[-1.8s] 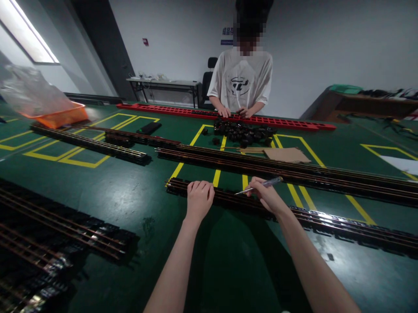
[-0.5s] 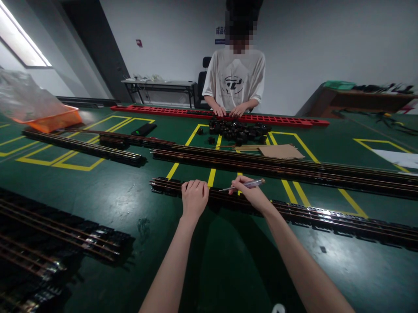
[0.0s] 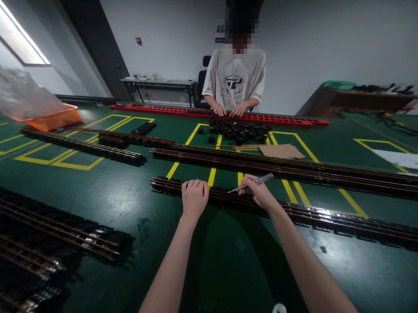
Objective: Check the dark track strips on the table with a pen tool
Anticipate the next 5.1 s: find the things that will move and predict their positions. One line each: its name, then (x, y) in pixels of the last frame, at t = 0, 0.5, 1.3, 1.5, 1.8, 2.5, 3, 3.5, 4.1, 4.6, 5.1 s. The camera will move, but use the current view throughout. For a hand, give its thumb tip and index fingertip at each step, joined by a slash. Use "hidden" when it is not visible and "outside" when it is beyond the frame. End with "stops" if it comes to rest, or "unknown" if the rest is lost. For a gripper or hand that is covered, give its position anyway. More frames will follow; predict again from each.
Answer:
silver pen tool: (252, 183) (257, 182) (254, 182) (250, 182) (250, 182) (252, 184) (263, 188) (268, 190) stops
long black track strip with copper rails: (308, 216) (308, 216) (301, 215) (295, 214) (294, 213) (306, 217) (311, 218) (313, 218) (304, 216) (296, 214) (293, 213)
left hand: (205, 184)/(208, 187) (205, 184)/(209, 187) (201, 184)/(206, 185) (199, 184)/(204, 185) (199, 184)/(204, 184) (218, 188)/(220, 190) (219, 187)/(218, 190) (227, 190)/(225, 189) stops
right hand: (240, 181)/(244, 188) (246, 180)/(251, 186) (243, 179)/(247, 187) (240, 179)/(245, 187) (240, 180)/(244, 187) (241, 181)/(245, 187) (251, 184)/(255, 192) (255, 186)/(261, 194) (259, 185)/(264, 193) stops

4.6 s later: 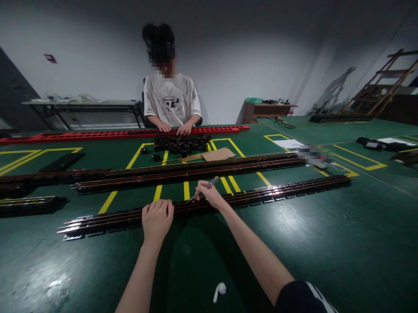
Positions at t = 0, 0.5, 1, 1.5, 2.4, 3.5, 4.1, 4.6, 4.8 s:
silver pen tool: (204, 189) (204, 189) (204, 189) (205, 190) (215, 187) (218, 185) (211, 190) (212, 190) (215, 189)
left hand: (171, 203)/(172, 204) (171, 203)/(172, 204) (176, 202)/(177, 203) (176, 202)/(177, 203) (176, 202)/(177, 203) (176, 201)/(176, 203) (166, 202)/(168, 205) (185, 200)/(185, 203) (185, 200)/(184, 202)
right hand: (196, 188)/(200, 193) (195, 188)/(200, 193) (195, 188)/(199, 193) (196, 188)/(200, 193) (208, 187)/(212, 191) (210, 185)/(215, 189) (201, 188)/(207, 194) (203, 188)/(207, 194) (206, 188)/(210, 193)

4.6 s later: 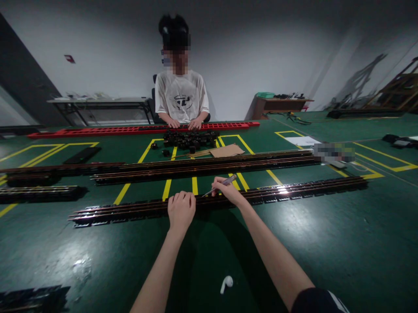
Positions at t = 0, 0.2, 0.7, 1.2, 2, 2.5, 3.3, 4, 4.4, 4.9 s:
silver pen tool: (220, 186) (224, 185) (227, 184) (228, 183) (222, 186) (222, 186) (229, 184) (229, 185) (227, 185) (225, 185)
long black track strip with copper rails: (234, 198) (235, 199) (227, 198) (228, 198) (223, 200) (223, 199) (214, 200) (214, 200) (212, 200) (207, 201)
right hand: (212, 184)/(215, 190) (214, 184)/(218, 189) (219, 182)/(223, 187) (219, 181)/(223, 188) (211, 184)/(216, 189) (212, 185)/(217, 189) (220, 183)/(224, 187) (220, 183)/(224, 188) (218, 183)/(222, 188) (215, 184)/(219, 190)

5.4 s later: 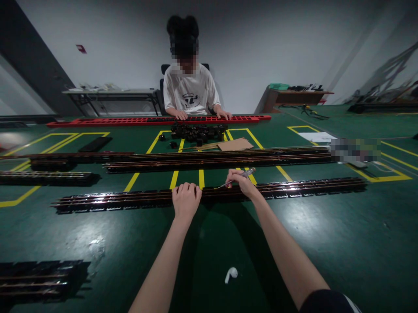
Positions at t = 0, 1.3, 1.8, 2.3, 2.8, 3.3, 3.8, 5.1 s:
long black track strip with copper rails: (212, 194) (209, 194) (209, 194) (210, 194) (200, 195) (199, 195) (199, 195) (158, 198)

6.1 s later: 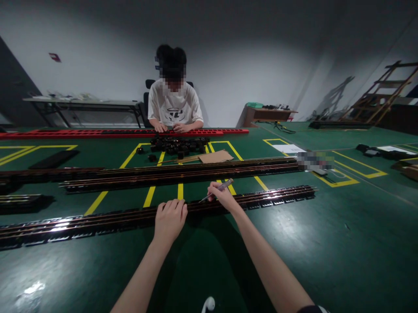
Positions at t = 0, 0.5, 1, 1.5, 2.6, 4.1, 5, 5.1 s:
silver pen tool: (217, 190) (217, 190) (219, 191) (227, 187) stops
left hand: (186, 205)/(185, 203) (185, 205)/(185, 203) (186, 204)/(185, 203) (185, 205)/(184, 203) (190, 207)/(190, 201) (278, 297)/(273, 297) (208, 204)/(205, 197) (210, 204)/(206, 198)
right hand: (207, 188)/(211, 195) (206, 189)/(211, 195) (210, 188)/(212, 194) (218, 186)/(221, 192) (221, 185)/(224, 191) stops

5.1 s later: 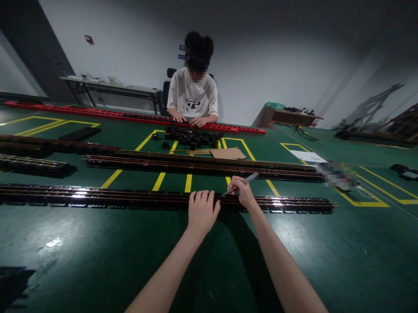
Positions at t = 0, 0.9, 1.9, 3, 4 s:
silver pen tool: (240, 184) (235, 185) (224, 178) (230, 177) (234, 177)
long black track strip with copper rails: (145, 200) (137, 199) (129, 191) stops
left hand: (218, 199)/(214, 192) (209, 199)/(203, 190) (191, 194)/(201, 185) (206, 193)/(201, 188) (203, 192)/(203, 186)
right hand: (231, 182)/(234, 189) (225, 182)/(227, 189) (214, 175)/(216, 182) (220, 175)/(223, 181) (224, 174)/(226, 181)

